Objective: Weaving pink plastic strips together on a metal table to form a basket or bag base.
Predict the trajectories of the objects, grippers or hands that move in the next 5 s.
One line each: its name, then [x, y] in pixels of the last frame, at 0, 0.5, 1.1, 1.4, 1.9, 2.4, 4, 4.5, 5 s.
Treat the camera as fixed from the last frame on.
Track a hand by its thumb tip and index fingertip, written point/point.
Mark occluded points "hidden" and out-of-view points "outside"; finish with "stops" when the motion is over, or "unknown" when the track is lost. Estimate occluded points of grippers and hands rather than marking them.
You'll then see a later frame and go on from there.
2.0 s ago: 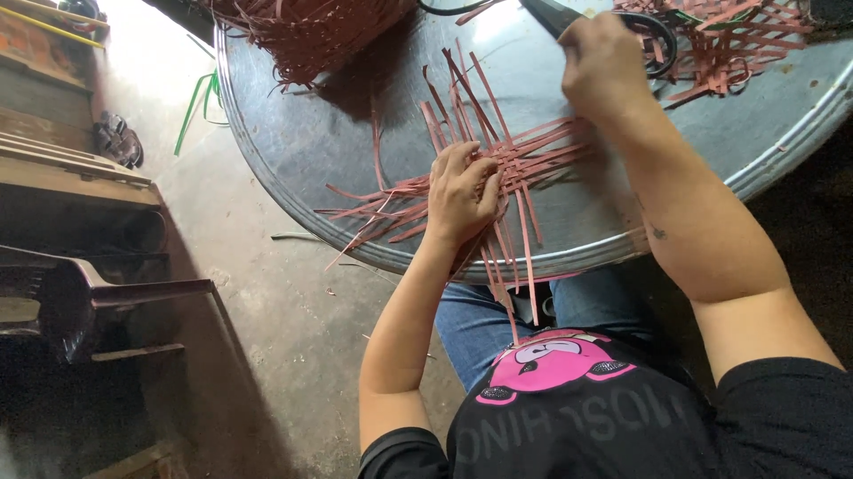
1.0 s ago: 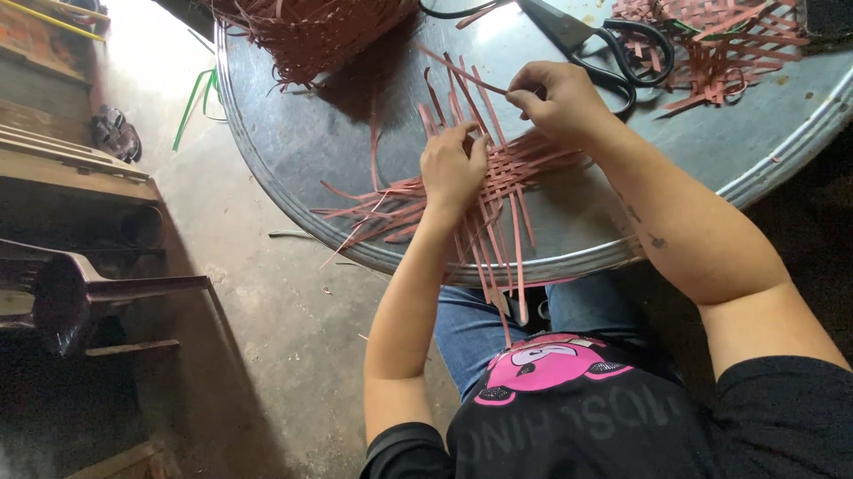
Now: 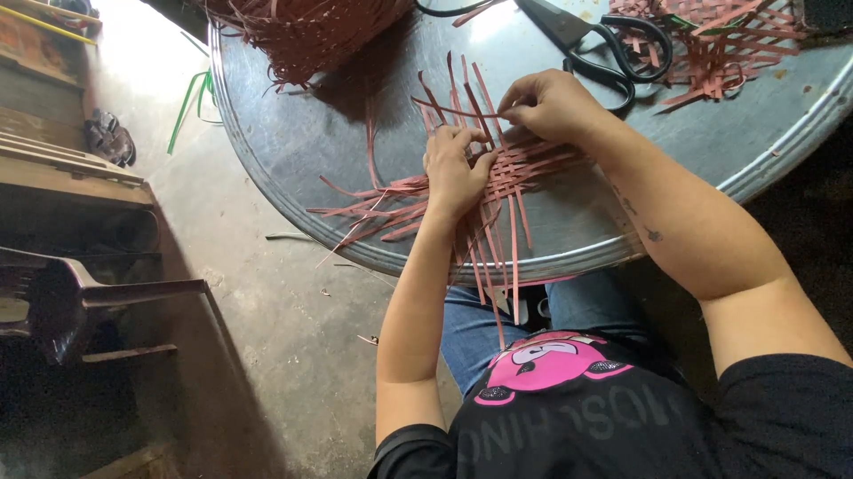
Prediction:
single pink plastic strip: [485, 116] [487, 122] [487, 122] [501, 135] [499, 139] [489, 142] stops
left hand: [494, 152]/[486, 142] [490, 156]/[486, 136] [492, 154]/[488, 138] [491, 157]/[489, 135] [491, 158]/[485, 128] [487, 162]/[451, 105] unknown
right hand: [504, 113]/[499, 116] [502, 120]/[500, 124] [511, 125]/[507, 126] [540, 123]/[514, 132] [514, 129]/[509, 123] [501, 145]/[500, 147] [477, 138]/[482, 139] stops

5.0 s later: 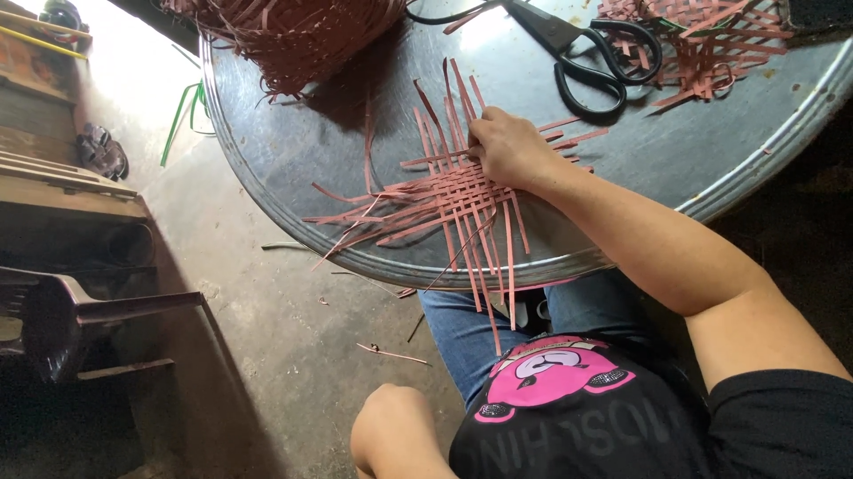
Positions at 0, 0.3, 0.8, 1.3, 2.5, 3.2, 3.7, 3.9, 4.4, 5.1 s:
single pink plastic strip: [476, 150] [477, 148] [473, 142] [473, 135] [472, 135] [474, 133] [468, 145] [468, 148] [470, 150] [486, 149]
right hand: [468, 149]/[474, 147] [469, 148]/[475, 144] [472, 141]/[480, 136] [478, 136]/[483, 133] [480, 134]/[481, 135] [480, 132]/[479, 135] [470, 142]/[474, 143] [471, 146]/[473, 145] [473, 150]/[473, 147] [508, 141]/[505, 132]

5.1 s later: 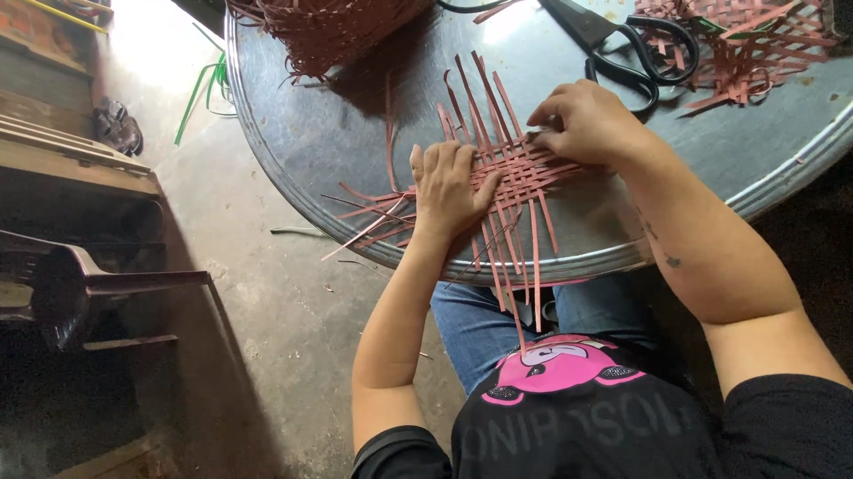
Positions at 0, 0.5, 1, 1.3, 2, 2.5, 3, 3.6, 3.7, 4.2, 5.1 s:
single pink plastic strip: [510, 142] [510, 148] [486, 157] [483, 153] [479, 154] [476, 156] [476, 154] [479, 152] [478, 151] [478, 150] [480, 164]
pink woven base with loose strip ends: [497, 178] [499, 182] [490, 184] [491, 185] [482, 191] stops
left hand: [500, 175]/[473, 157] [500, 175]/[474, 153] [492, 178]/[469, 157] [489, 183]/[462, 157] [422, 95]/[441, 100] [432, 109]/[448, 102] [432, 122]/[464, 128] [425, 160]/[457, 132] [452, 166]/[460, 135] [466, 158]/[463, 161] [473, 169]/[466, 179]
right hand: [534, 135]/[531, 126] [536, 133]/[522, 142] [486, 153]/[482, 153] [479, 161]/[474, 158] [480, 152]/[482, 152] stops

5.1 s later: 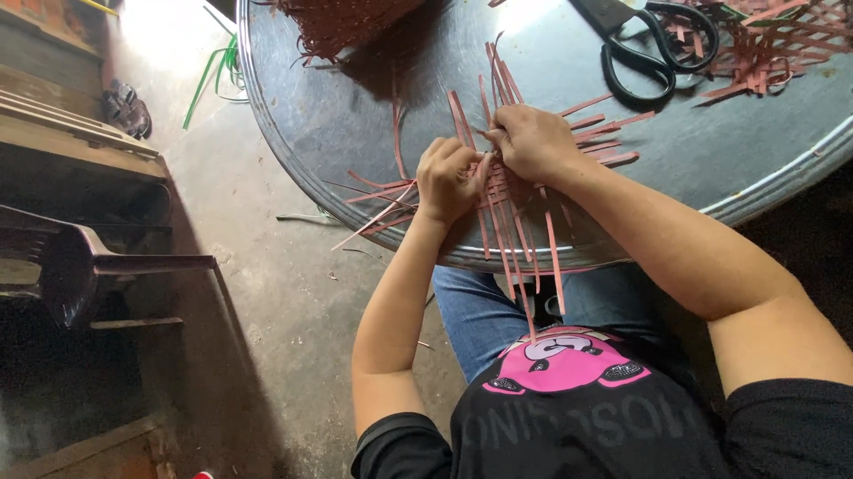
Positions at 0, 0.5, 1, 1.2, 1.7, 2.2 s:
left hand: [485, 154]/[478, 163] [454, 150]/[462, 135] [458, 162]/[457, 157] [456, 156]/[454, 159] [442, 159]/[446, 163] [445, 153]/[447, 157]
right hand: [491, 132]/[500, 135] [491, 144]/[489, 142] [491, 160]/[488, 143] [491, 164]/[489, 143] [490, 165]/[491, 140] [484, 175]/[470, 149]

